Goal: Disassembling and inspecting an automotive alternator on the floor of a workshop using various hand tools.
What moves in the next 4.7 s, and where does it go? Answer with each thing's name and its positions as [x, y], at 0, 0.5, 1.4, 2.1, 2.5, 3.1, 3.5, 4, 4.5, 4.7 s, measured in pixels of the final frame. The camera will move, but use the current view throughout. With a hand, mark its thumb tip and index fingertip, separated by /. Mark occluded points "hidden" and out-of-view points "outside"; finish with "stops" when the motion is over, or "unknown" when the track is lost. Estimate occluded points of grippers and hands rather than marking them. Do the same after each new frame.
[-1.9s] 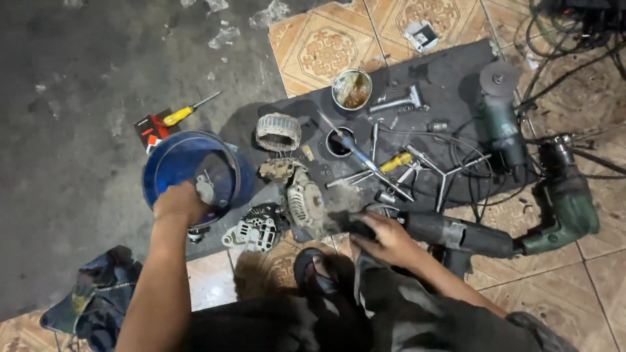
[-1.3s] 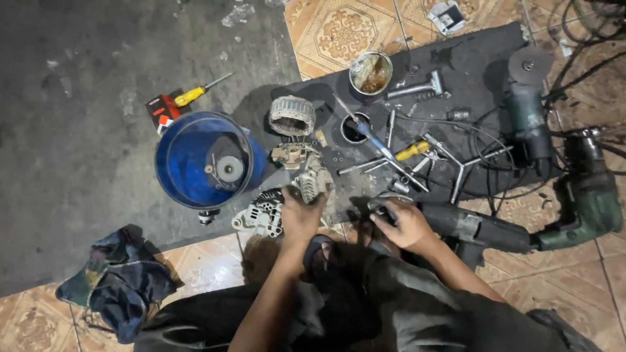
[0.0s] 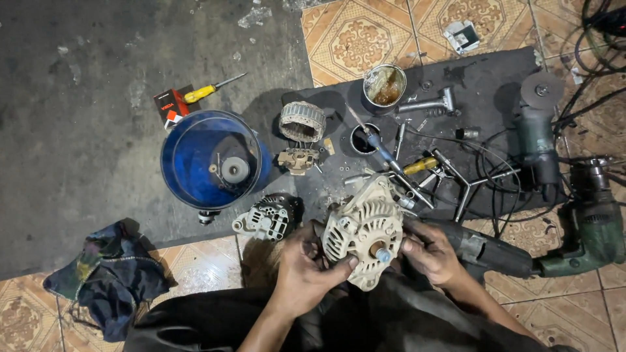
alternator front housing with rotor shaft: [364, 233] [362, 231] [341, 218] [342, 202] [342, 201] [350, 198] [356, 225] [350, 218] stops
large black-handled screwdriver: hidden hidden hidden hidden hidden hidden [507, 192] [393, 174] stops
left hand: [353, 261]/[339, 249] [346, 252]/[336, 234] [337, 222]/[325, 228] [336, 211]/[329, 215] [338, 204]/[329, 210] [358, 211]/[352, 219] [346, 223]/[340, 208] [350, 233]/[343, 211] stops
right hand: [405, 245]/[392, 226] [400, 247]/[395, 221] [400, 212]/[405, 200] [423, 250]/[423, 241] [414, 238]/[418, 237] [464, 243]/[473, 228] [482, 201]/[502, 180] [396, 169]/[411, 156] [404, 169]/[418, 154] [396, 172]/[410, 148]

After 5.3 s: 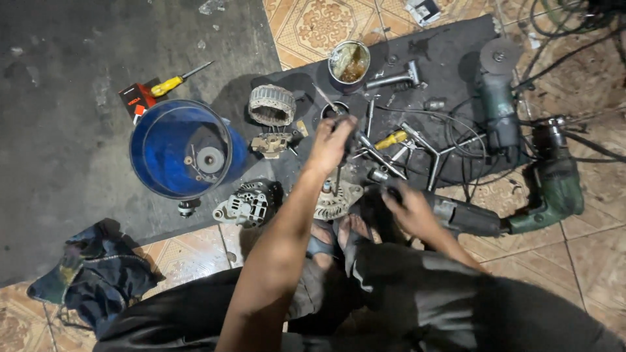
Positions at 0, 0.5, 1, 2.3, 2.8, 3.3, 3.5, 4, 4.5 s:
large black-handled screwdriver: [340, 152] [346, 153] [344, 156] [359, 145] [357, 150] [355, 151] [360, 147] [359, 146] [360, 139]
claw hammer with black handle: [392, 196] [387, 209] [384, 201] [403, 111] [444, 64] [399, 108] [472, 6] outside [395, 107]
left hand: [360, 122]/[363, 133] [354, 117]/[357, 134] [354, 121]/[358, 140] [379, 136]/[371, 147] [379, 138]/[374, 147] [374, 140]/[373, 148] [376, 139]/[372, 148] [374, 140]/[373, 142] [370, 141]/[360, 141]
right hand: [385, 201]/[390, 189] [412, 230]/[421, 218] [395, 227]/[407, 214] [415, 140]/[423, 129] [430, 101]/[435, 77] [411, 111]/[412, 94] [463, 56]/[490, 16] [448, 53]/[453, 26] [396, 135]/[403, 117]

